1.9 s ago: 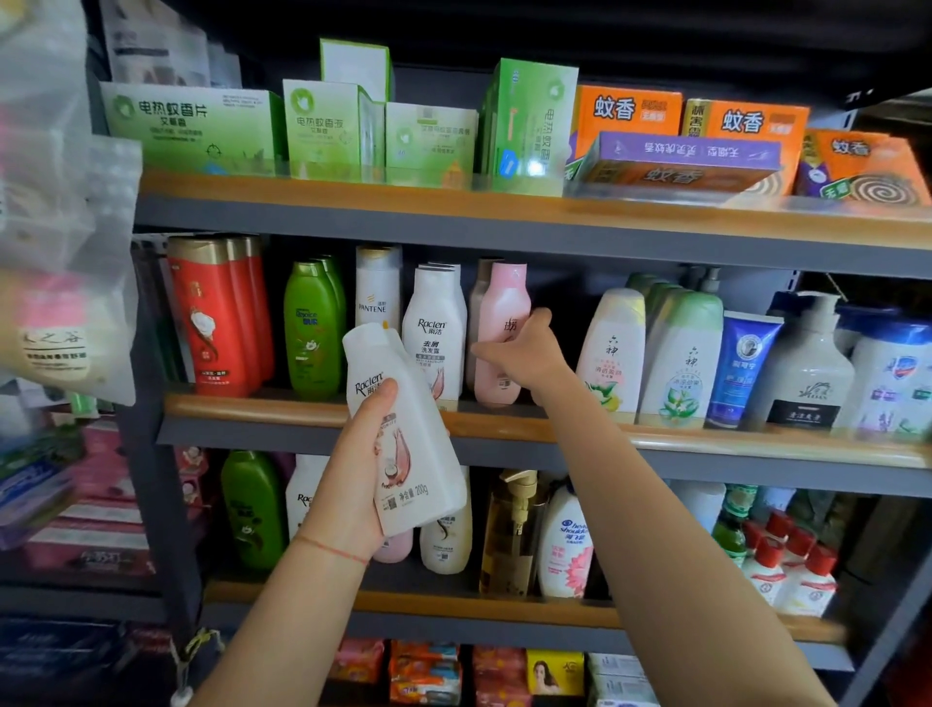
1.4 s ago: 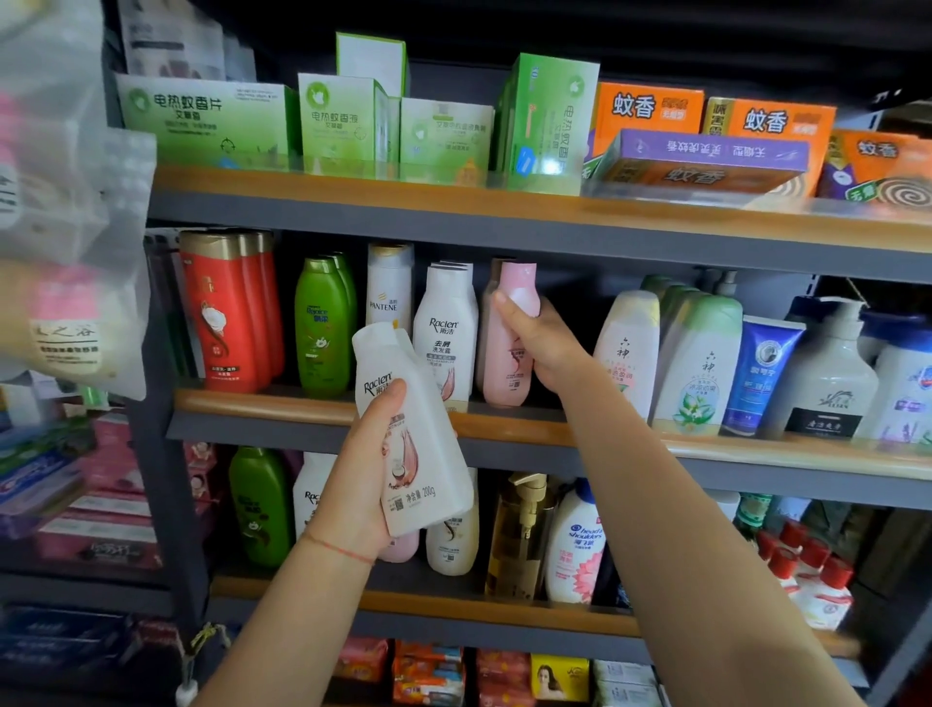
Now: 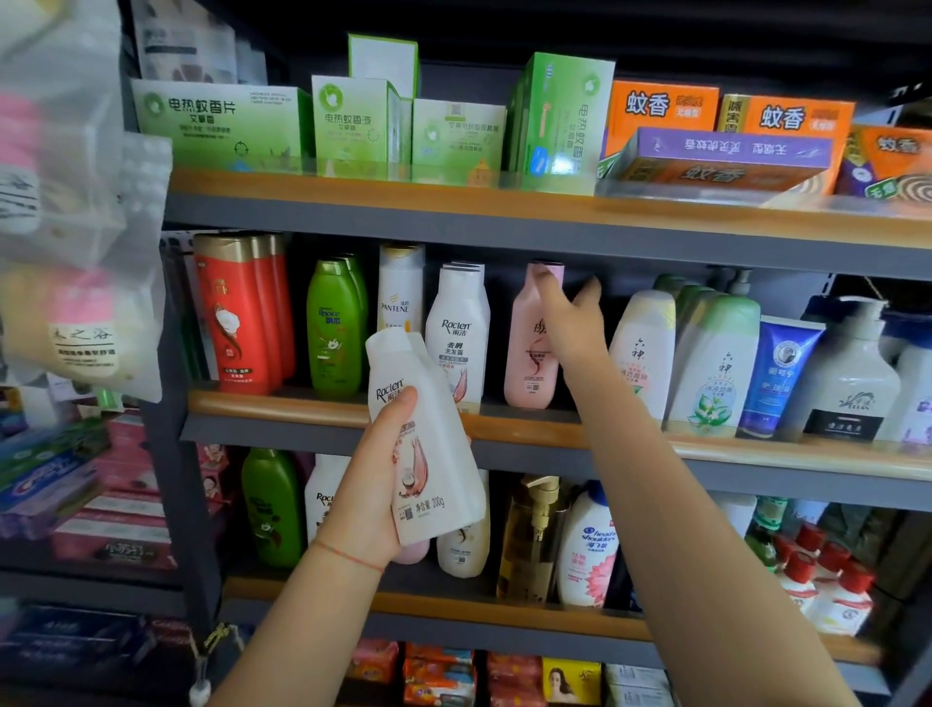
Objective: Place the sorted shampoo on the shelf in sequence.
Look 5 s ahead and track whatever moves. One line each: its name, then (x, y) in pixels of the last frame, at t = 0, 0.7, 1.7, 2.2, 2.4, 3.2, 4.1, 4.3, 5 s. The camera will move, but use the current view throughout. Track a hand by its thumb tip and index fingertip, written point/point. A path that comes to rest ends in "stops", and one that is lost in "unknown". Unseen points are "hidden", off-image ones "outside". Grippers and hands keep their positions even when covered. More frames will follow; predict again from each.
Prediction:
white Rocien shampoo bottle: (422, 437) (434, 423) (415, 418) (384, 397) (382, 388) (398, 378) (441, 316) (450, 327) (452, 340)
white Lafang shampoo bottle: (454, 426) (533, 391) (544, 343) stops
pink Lafang shampoo bottle: (534, 335) (523, 296) stops
white Rocien shampoo bottle: (457, 335) (457, 335) (457, 335) (456, 342) (455, 338) (456, 331) hidden hidden (477, 279)
left hand: (421, 395)/(445, 401) (444, 389)/(451, 374) (436, 394)/(433, 383) (392, 339)/(418, 355) (395, 331)/(418, 345) (414, 323)/(430, 340) (449, 325)/(443, 291) (437, 347)/(437, 315) (440, 356)/(438, 339)
right hand: (534, 265)/(584, 273) (525, 398)/(523, 377) (539, 351)/(560, 348) (454, 393)/(487, 332) (471, 383)/(496, 329) (479, 374)/(493, 333) (430, 353)/(441, 321) (443, 358)/(454, 326) (454, 362)/(479, 353)

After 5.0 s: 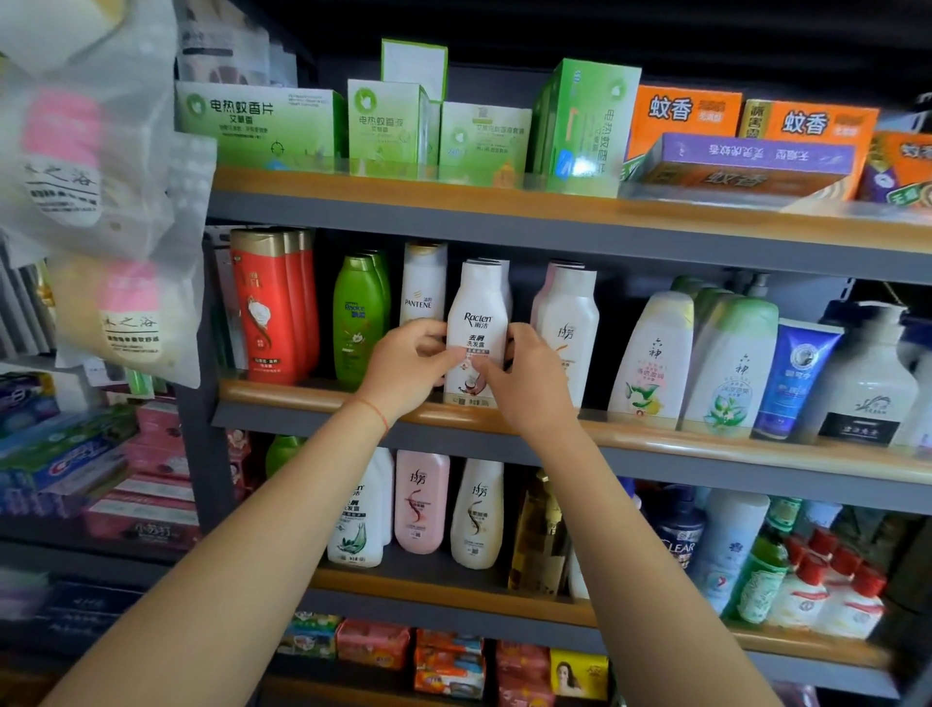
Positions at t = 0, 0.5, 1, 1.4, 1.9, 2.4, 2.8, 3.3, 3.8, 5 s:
pink Lafang shampoo bottle: hidden hidden hidden outside outside outside (51, 683) (429, 425) (490, 393) (493, 383)
left hand: (462, 351)/(461, 334) (421, 349)/(429, 333) outside outside outside outside (39, 655)/(73, 628) (437, 434)/(425, 396) (491, 405)/(487, 375) (496, 394)/(489, 365)
right hand: (475, 357)/(499, 350) (477, 351)/(489, 328) outside outside outside outside (88, 677)/(88, 646) (424, 461)/(434, 431) (536, 411)/(544, 379) (530, 401)/(521, 379)

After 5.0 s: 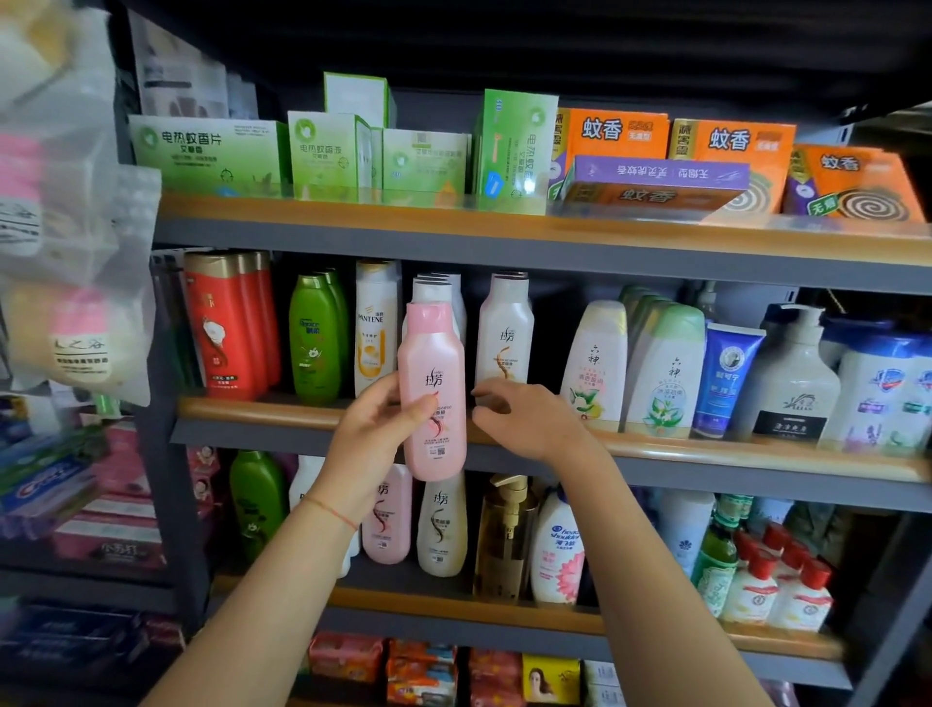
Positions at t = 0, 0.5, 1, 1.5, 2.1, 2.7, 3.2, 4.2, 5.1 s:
white Lafang shampoo bottle: (504, 341) (493, 340) (483, 338) stops
pink Lafang shampoo bottle: (433, 392) (515, 337) (514, 353) stops
left hand: (433, 402)/(431, 375) (506, 363)/(502, 320) (504, 364)/(488, 343) (490, 358)/(480, 354) (288, 343)/(293, 321) (286, 287)/(289, 294) (295, 270)/(302, 282) (307, 276)/(320, 288) (291, 289)/(306, 299)
right hand: (475, 408)/(470, 388) (508, 377)/(513, 345) (504, 389)/(521, 365) (502, 381)/(523, 358) (324, 373)/(332, 344) (294, 289)/(339, 307) (311, 271)/(348, 293) (324, 280)/(354, 310) (315, 283)/(338, 314)

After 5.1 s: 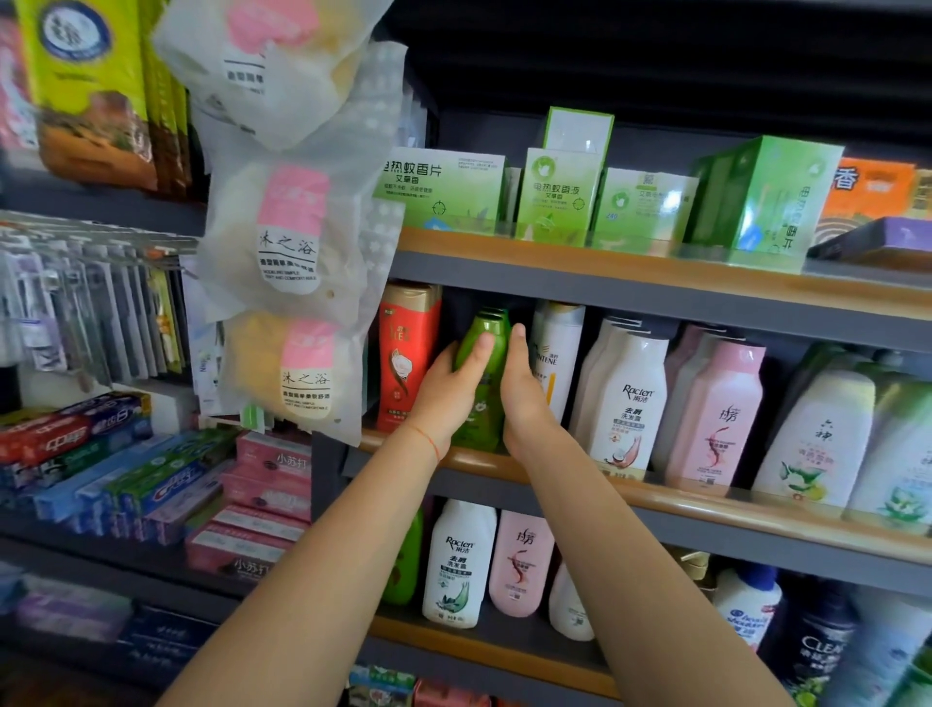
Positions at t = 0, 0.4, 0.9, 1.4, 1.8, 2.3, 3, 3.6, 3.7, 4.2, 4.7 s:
left hand: (495, 331)/(485, 336) (466, 323)/(470, 330) (467, 319)/(464, 328) (476, 316)/(474, 324) (481, 317)/(481, 331) (409, 425)/(407, 384) (447, 443)/(451, 395) (493, 406)/(518, 383) (482, 401)/(498, 371) (472, 401)/(467, 352) (476, 397)/(460, 342)
right hand: (509, 324)/(494, 349) (497, 317)/(487, 350) (505, 331)/(510, 341) (509, 328)/(509, 343) (502, 324)/(499, 350) (493, 389)/(460, 379) (488, 407)/(508, 386) (542, 383)/(543, 366) (538, 387)/(560, 356) (514, 356)/(554, 363) (525, 343)/(551, 357)

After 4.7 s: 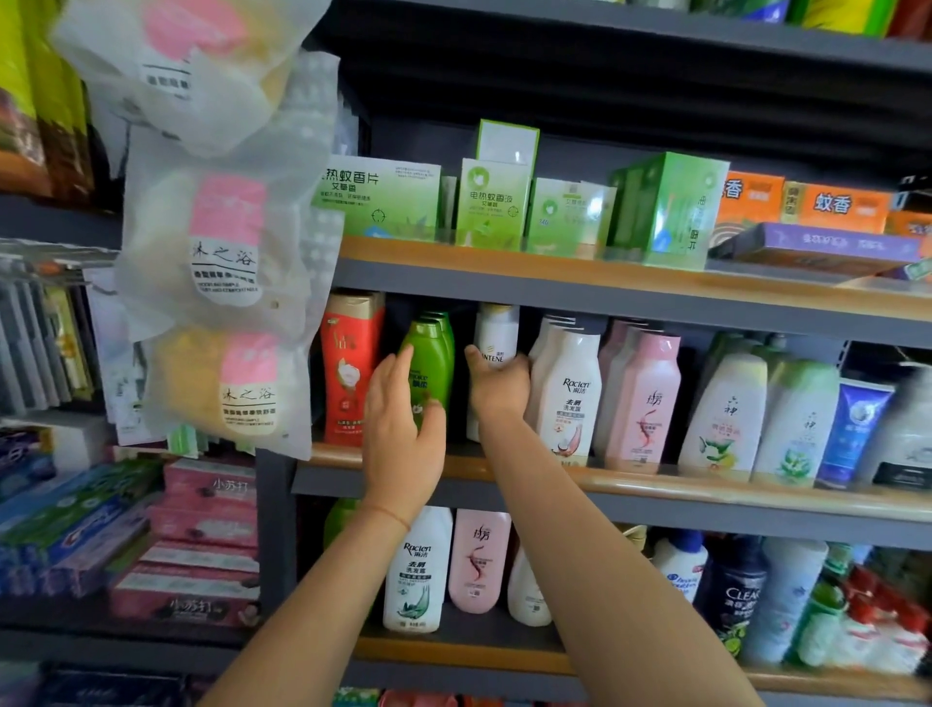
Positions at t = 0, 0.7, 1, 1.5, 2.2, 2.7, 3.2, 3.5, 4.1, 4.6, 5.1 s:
left hand: (427, 401)/(407, 348) (425, 410)/(399, 350) (425, 411)/(395, 351) (409, 346)/(406, 340) (411, 327)/(420, 335) (417, 333)/(431, 338) (409, 332)/(430, 346) (414, 335)/(442, 354) (416, 333)/(430, 341) (411, 327)/(424, 342) (404, 329)/(421, 346)
right hand: (470, 345)/(495, 357) (467, 369)/(494, 370) (458, 368)/(489, 367) (437, 363)/(462, 358) (424, 333)/(448, 347) (419, 324)/(436, 346) (418, 343)/(431, 353) (414, 356)/(433, 360) (426, 352)/(438, 358) (422, 340)/(434, 352) (412, 341)/(424, 357)

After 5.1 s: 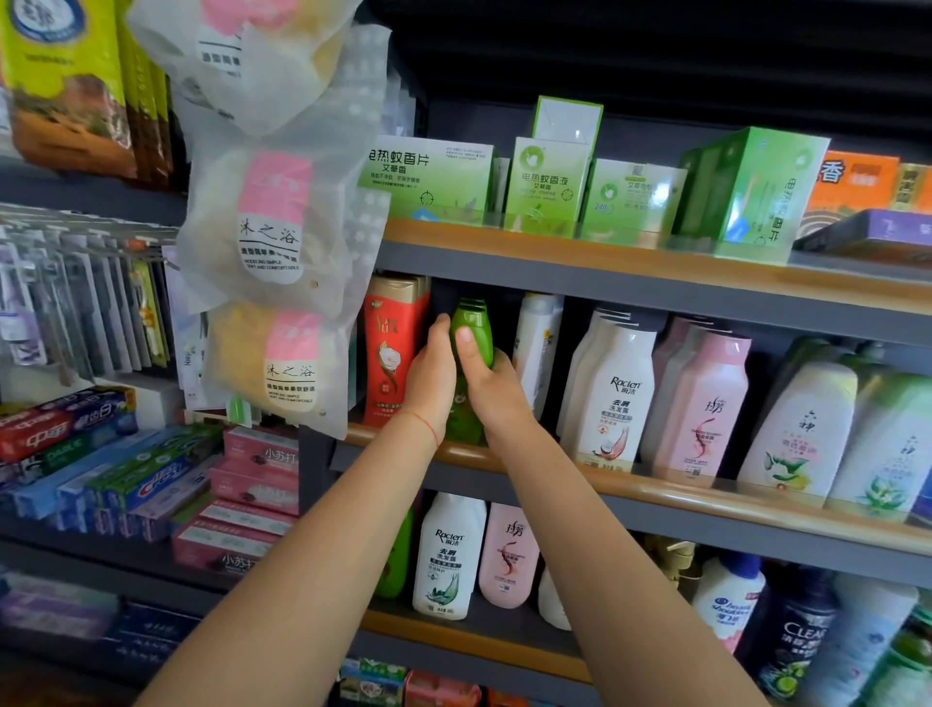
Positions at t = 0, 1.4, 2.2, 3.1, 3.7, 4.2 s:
green shampoo bottles: (466, 373) (460, 373) (447, 370) stops
left hand: (447, 316)/(462, 333) (416, 393)/(389, 327) (414, 405)/(369, 332) (464, 426)/(482, 431) (508, 337)/(531, 356) (522, 320)/(530, 345)
right hand: (454, 328)/(467, 345) (442, 321)/(470, 332) (425, 320)/(463, 337) (504, 376)/(538, 366) (511, 390)/(525, 375) (539, 327)/(542, 357)

